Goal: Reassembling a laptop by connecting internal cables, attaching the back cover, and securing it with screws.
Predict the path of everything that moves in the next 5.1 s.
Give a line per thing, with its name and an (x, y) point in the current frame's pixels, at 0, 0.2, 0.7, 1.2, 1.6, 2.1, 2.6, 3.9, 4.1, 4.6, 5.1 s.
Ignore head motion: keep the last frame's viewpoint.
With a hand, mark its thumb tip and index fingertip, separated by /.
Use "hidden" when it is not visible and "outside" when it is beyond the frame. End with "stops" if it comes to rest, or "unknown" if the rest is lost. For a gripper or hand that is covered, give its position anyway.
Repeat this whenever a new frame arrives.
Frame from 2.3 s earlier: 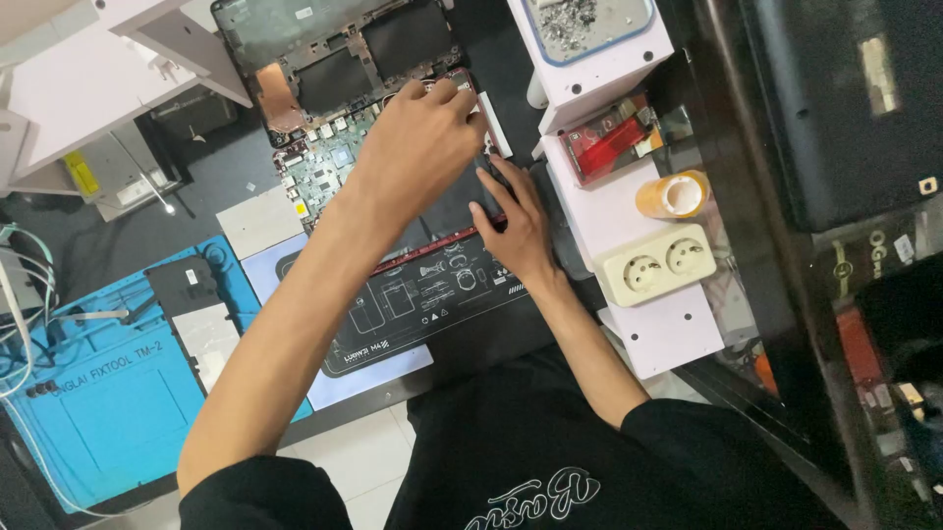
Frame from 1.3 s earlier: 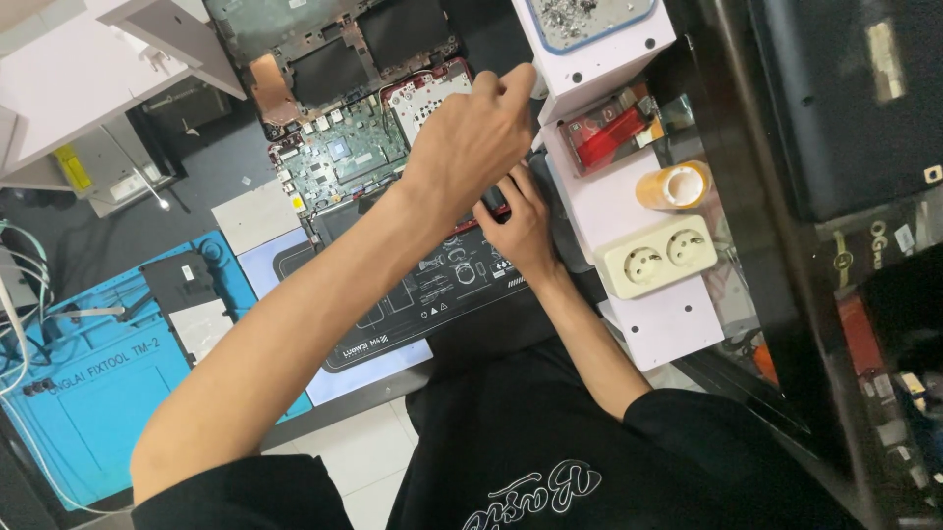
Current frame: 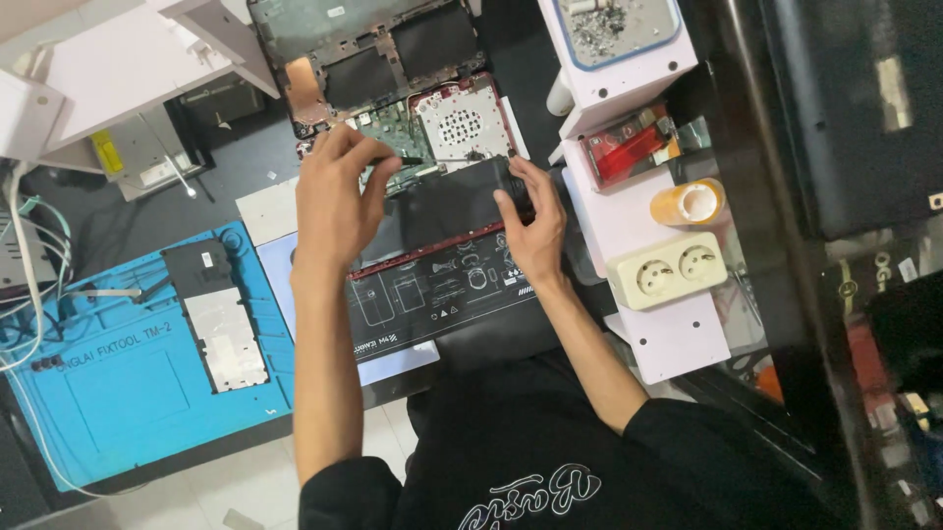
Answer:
black-handled precision screwdriver: (413, 160) (413, 197) (390, 243) (379, 251) (372, 253) (361, 246) (365, 238) (393, 179) (418, 157) (481, 133) (507, 131)
left hand: (395, 162)/(388, 157) (381, 205)/(377, 200) (353, 249)/(351, 250) (347, 253)/(344, 265) (334, 254)/(333, 270) (326, 247)/(322, 269) (336, 239)/(321, 266) (370, 182)/(351, 180) (397, 155)/(368, 159) (463, 130)/(462, 124) (480, 125)/(482, 114)
right hand: (498, 193)/(518, 160) (503, 192)/(511, 163) (506, 201)/(502, 190) (454, 219)/(453, 214) (451, 219)/(442, 212) (430, 234)/(427, 211) (430, 215)/(427, 210) (471, 170)/(470, 165) (478, 160)/(477, 153) (486, 190)/(509, 147) (484, 186)/(508, 162)

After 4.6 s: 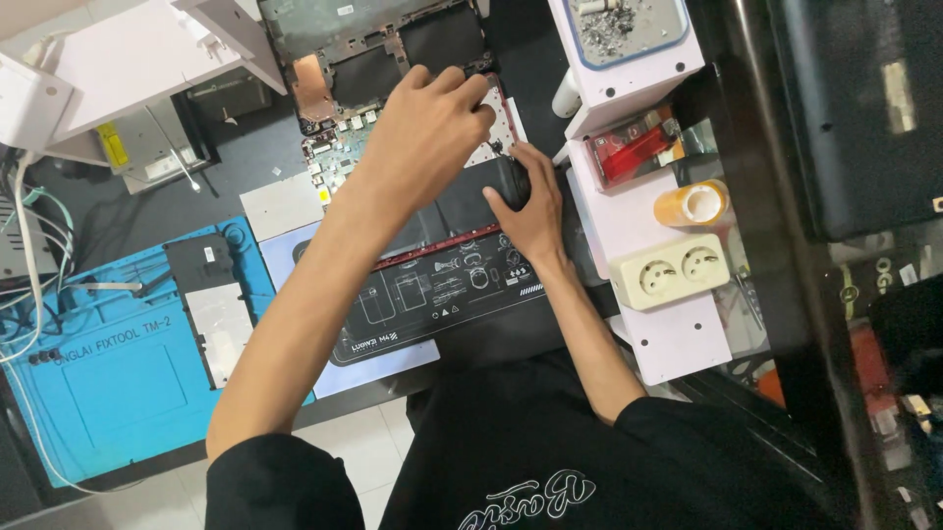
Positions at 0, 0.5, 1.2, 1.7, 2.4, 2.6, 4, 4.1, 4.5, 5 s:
black-handled precision screwdriver: (488, 134) (512, 134) hidden hidden (499, 141) hidden hidden hidden hidden (494, 88)
left hand: (469, 131)/(468, 125) (486, 126)/(489, 116) (519, 134)/(512, 128) (504, 129)/(494, 126) (484, 144)/(478, 122) (502, 147)/(501, 138) (514, 125)/(506, 120) (520, 139)/(512, 136) (513, 145)/(508, 140) (478, 122)/(473, 113)
right hand: (489, 191)/(513, 150) (487, 188)/(511, 165) (488, 184)/(512, 168) (489, 185)/(513, 169) (490, 188)/(511, 172) (491, 189)/(511, 173) (491, 189)/(518, 154) (488, 189)/(519, 149) (489, 190)/(517, 155) (492, 189)/(515, 173)

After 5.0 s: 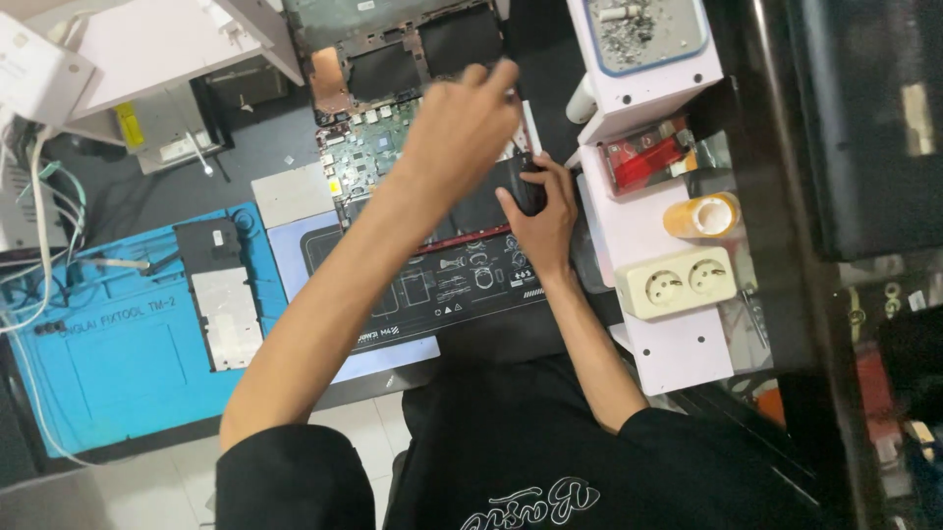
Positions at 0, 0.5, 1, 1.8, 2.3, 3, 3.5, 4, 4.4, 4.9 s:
black-handled precision screwdriver: (511, 94) (268, 199) (296, 215) (303, 224) stops
thin red and black internal cable: hidden (456, 91) (456, 91) (456, 91) (456, 91) (456, 91) (456, 91) (456, 91) (456, 91) (454, 66)
left hand: (494, 126)/(489, 118) (266, 222)/(268, 227) (299, 236)/(295, 242) (342, 225)/(319, 203) (326, 228)/(318, 204) (407, 172)/(390, 142) (440, 161)/(429, 132) (441, 124)/(423, 119) (430, 113)/(421, 112) (436, 67)/(432, 71)
right hand: (502, 193)/(526, 179) (504, 197)/(524, 164) (503, 196)/(534, 159) (531, 179)/(550, 141) (562, 172)/(559, 134) (470, 158)/(480, 116) (454, 143)/(457, 99) (477, 112)/(484, 67) (478, 112)/(494, 63) (476, 113)/(488, 78)

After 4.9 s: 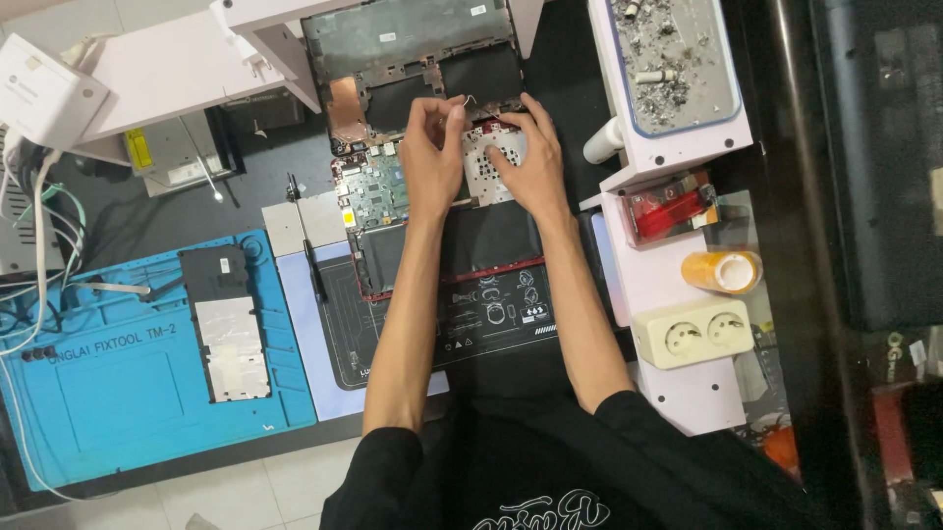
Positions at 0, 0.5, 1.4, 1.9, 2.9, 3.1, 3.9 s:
thin red and black internal cable: (473, 107) (481, 119) (494, 121) (488, 121) (488, 122) (484, 124) (478, 124)
left hand: (456, 108)/(452, 112) (469, 111)/(471, 87) (483, 119)/(488, 111) (473, 116)/(481, 106) (469, 130)/(480, 125) (458, 128)/(474, 122) (453, 134)/(466, 127)
right hand: (490, 151)/(504, 118) (490, 152)/(503, 121) (492, 150)/(503, 125) (491, 149)/(502, 123) (493, 150)/(495, 117) (495, 147)/(492, 117) (495, 150)/(483, 119)

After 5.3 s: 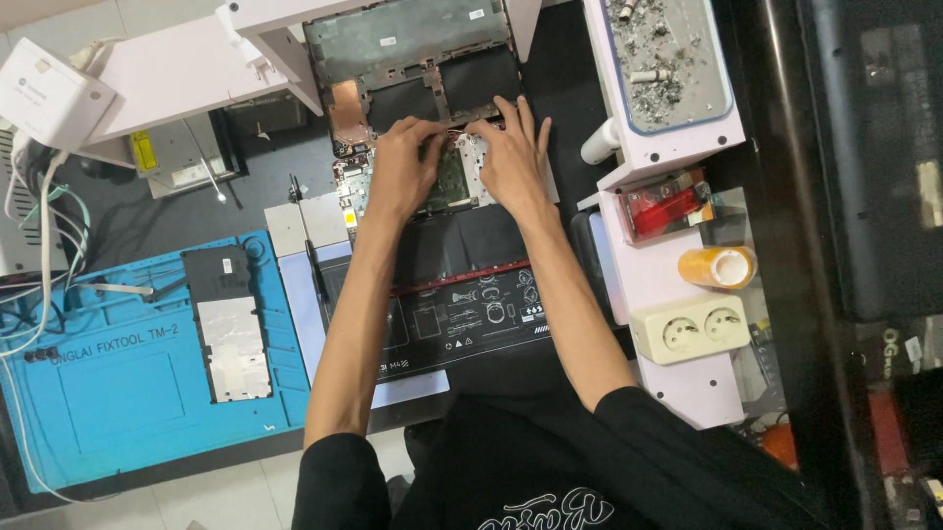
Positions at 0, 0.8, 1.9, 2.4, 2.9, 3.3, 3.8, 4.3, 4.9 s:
left hand: (439, 138)/(443, 127) (441, 176)/(439, 164) (365, 214)/(361, 224) (346, 202)/(362, 207) (261, 137)/(290, 108) (287, 123)/(307, 113) (274, 127)/(300, 116) (321, 136)/(300, 125) (316, 147)/(301, 135)
right hand: (495, 155)/(469, 131) (494, 165)/(456, 130) (492, 124)/(496, 140) (495, 128)/(501, 153) (562, 63)/(530, 58) (570, 57)/(543, 53) (573, 53)/(543, 49) (529, 81)/(546, 62) (521, 74)/(541, 40)

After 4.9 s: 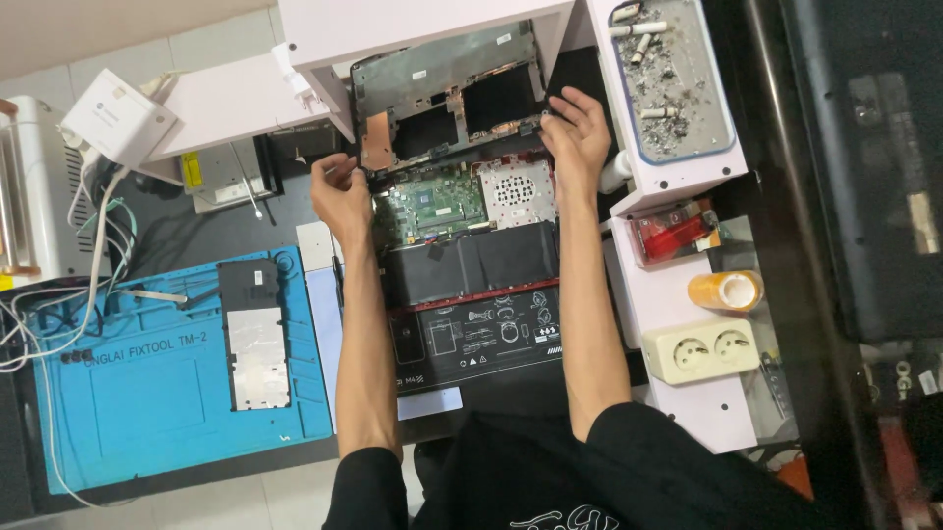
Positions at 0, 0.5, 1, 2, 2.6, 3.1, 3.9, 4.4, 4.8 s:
black laptop back cover: (449, 97) (451, 118) (463, 160) (439, 164) (458, 230) (456, 220) (468, 221) stops
left hand: (355, 171)/(343, 161) (357, 206)/(341, 195) (371, 253)/(351, 222) (317, 227)/(321, 205) (316, 240)/(335, 208) (356, 245)/(332, 204) (402, 228)/(365, 194) (410, 229)/(372, 193) (411, 227)/(371, 194)
right hand: (547, 118)/(566, 91) (557, 154)/(556, 107) (564, 218)/(571, 161) (623, 178)/(567, 142) (582, 197)/(557, 155) (554, 204)/(555, 168) (559, 195)/(564, 175) (557, 200)/(563, 176) (548, 206)/(563, 177)

